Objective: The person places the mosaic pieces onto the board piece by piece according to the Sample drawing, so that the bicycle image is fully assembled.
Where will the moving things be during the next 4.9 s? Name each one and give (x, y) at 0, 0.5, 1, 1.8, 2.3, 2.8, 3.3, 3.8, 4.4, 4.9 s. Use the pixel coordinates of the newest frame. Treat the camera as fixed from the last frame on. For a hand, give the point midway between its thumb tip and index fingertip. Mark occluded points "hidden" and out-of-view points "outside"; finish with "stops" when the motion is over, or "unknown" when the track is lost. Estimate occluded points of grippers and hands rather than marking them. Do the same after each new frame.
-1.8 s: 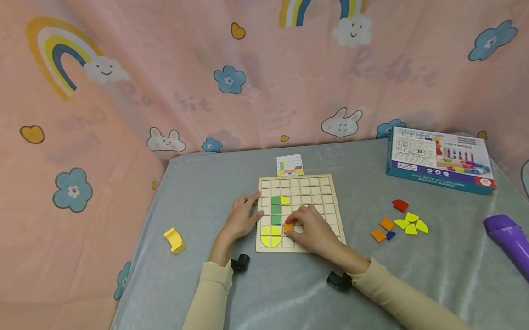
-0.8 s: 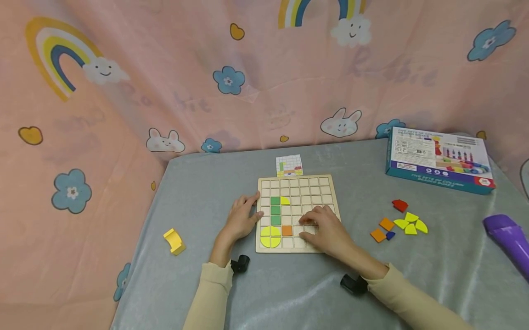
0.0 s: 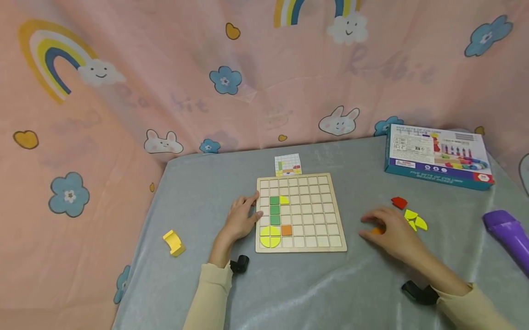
orange square tile: (376, 231) (379, 234) (373, 233) (318, 228) (299, 229) stops
right hand: (365, 227) (383, 235) (377, 233) (325, 229) (308, 230) (307, 231) (319, 231) (368, 224) (405, 228) (388, 221)

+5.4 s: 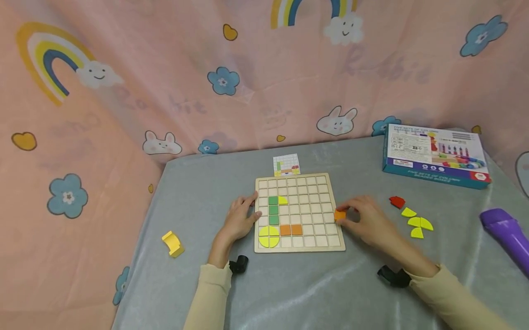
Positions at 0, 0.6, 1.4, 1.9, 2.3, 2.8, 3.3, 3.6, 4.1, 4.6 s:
orange square tile: (340, 215) (309, 226) stops
blue semicircle tile: (387, 233) (387, 233) (387, 233) (387, 233) (387, 233) (379, 229) (326, 228) (317, 232) (316, 234) (297, 239)
right hand: (343, 217) (314, 228) (319, 230) (353, 230) (382, 230) (383, 231) (332, 231) (319, 236) (318, 237) (301, 242)

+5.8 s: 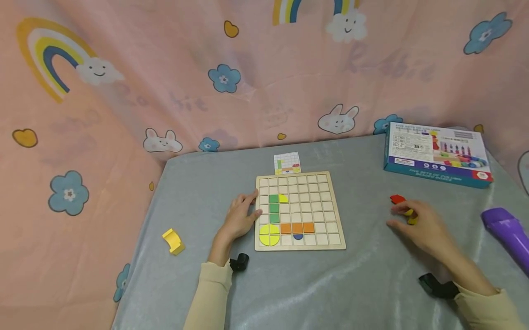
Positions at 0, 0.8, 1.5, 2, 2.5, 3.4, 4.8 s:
yellow quarter-circle tile: (412, 221) (415, 220) (391, 216) (338, 220) (321, 228) stops
yellow quarter-circle tile: (408, 213) (408, 213) (408, 213) (408, 213) (408, 213) hidden (375, 207)
right hand: (395, 215) (422, 220) (401, 214) (346, 217) (328, 225) (381, 211) (377, 201)

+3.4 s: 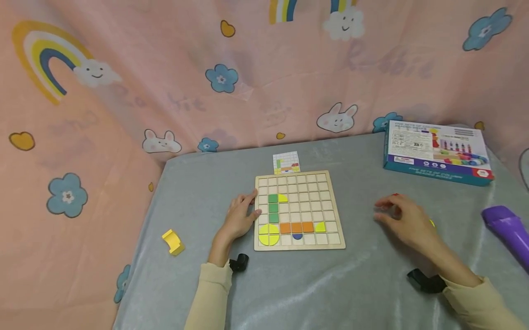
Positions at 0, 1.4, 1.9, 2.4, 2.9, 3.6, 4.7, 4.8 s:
yellow quarter-circle tile: hidden (374, 207) (338, 218) (330, 226) stops
yellow quarter-circle tile: (432, 224) (432, 224) (432, 224) (432, 224) (432, 224) hidden (396, 213) (384, 212)
right hand: (380, 210) (376, 200) (342, 214) (334, 222) (337, 221) (398, 214) (395, 210) (383, 210)

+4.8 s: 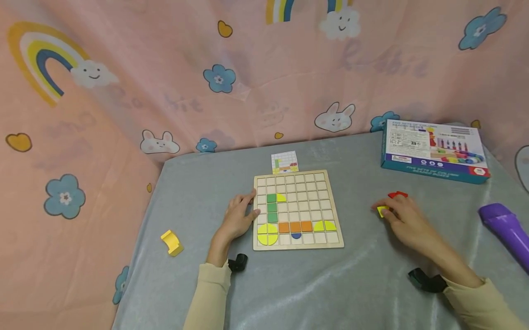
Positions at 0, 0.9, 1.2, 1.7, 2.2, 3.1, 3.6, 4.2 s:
yellow quarter-circle tile: (382, 211) (319, 236) stops
yellow quarter-circle tile: (418, 230) (418, 230) (418, 230) (418, 230) (416, 231) (413, 232) (378, 224) (333, 238)
right hand: (381, 209) (325, 235) (326, 235) (344, 223) (400, 218) (419, 228) (379, 221) (340, 233)

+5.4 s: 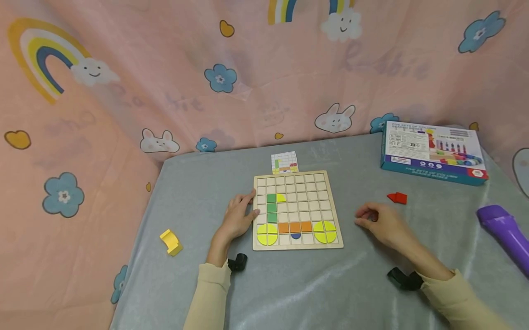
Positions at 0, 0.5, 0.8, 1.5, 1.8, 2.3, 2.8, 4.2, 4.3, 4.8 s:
red square tile: (401, 198) (401, 198) (402, 198) (368, 197) (337, 205) (327, 211) stops
red quarter-circle tile: (392, 196) (392, 196) (392, 196) (392, 196) (392, 196) (392, 196) (392, 196) (393, 199) (393, 199) (381, 198)
right hand: (362, 219) (391, 199) (405, 197) (373, 200) (342, 207) (331, 212) (333, 213) (399, 200) (399, 201) (386, 198)

